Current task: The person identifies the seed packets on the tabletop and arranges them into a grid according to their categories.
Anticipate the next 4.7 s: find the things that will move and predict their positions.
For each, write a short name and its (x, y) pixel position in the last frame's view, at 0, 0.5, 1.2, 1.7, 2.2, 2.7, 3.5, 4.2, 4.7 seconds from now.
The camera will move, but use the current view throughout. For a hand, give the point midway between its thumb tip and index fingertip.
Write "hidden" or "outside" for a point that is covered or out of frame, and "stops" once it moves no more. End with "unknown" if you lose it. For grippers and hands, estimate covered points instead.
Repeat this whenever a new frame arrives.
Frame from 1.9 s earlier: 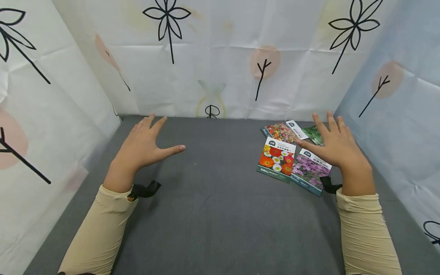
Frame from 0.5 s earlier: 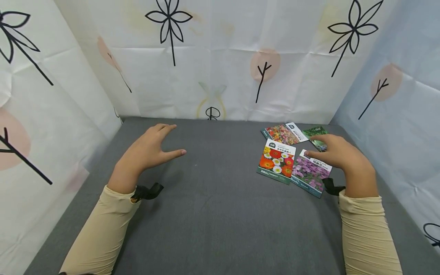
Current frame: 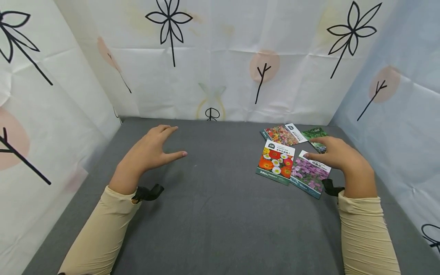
left hand: (178, 142) (185, 143) (215, 153) (238, 155) (253, 156) (268, 159) (280, 164) (282, 167) (285, 169)
right hand: (309, 150) (305, 150) (301, 158) (306, 165) unknown

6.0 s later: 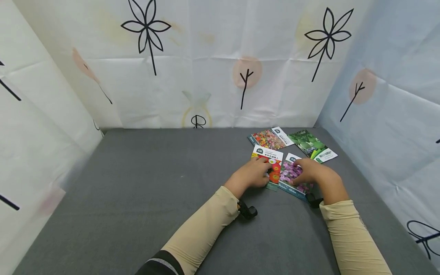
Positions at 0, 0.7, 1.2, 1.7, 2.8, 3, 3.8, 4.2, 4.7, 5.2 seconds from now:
red and orange poppy seed packet: (266, 167) (265, 167) (265, 167) (264, 168) (262, 167) (262, 167) (260, 168) (260, 168) stops
left hand: (270, 173) (270, 174) (270, 174) (270, 175) (268, 175) (268, 175) (266, 175) (266, 175) (264, 176) (261, 175)

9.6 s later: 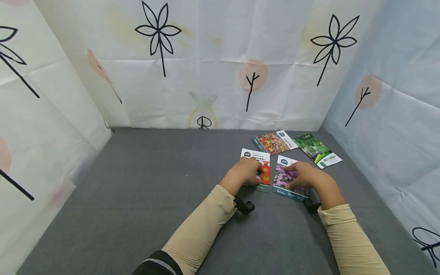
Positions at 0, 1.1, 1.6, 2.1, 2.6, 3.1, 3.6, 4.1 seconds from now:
red and orange poppy seed packet: (254, 170) (244, 173) (234, 173) (224, 176) (214, 178) (205, 181) (201, 183) (200, 183)
left hand: (260, 178) (248, 181) (238, 184) (227, 186) (218, 188) (210, 190) (205, 192) (205, 192)

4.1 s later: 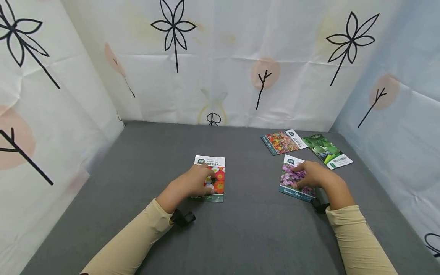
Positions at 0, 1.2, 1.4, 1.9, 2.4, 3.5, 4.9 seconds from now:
purple flower seed packet: (298, 178) (293, 178) (293, 178) (290, 179) (287, 180) (275, 182) (259, 182)
right hand: (292, 180) (288, 181) (287, 181) (285, 182) (281, 183) (268, 186) (253, 187)

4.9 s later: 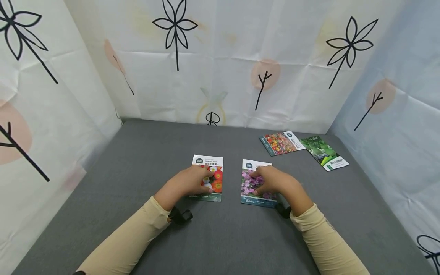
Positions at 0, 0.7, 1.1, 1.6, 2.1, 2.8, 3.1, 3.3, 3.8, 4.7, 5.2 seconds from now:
right hand: (251, 187) (246, 186) (244, 186) (242, 187) (244, 188) (243, 189) (243, 174) (245, 163) (255, 146) (273, 138) (277, 139)

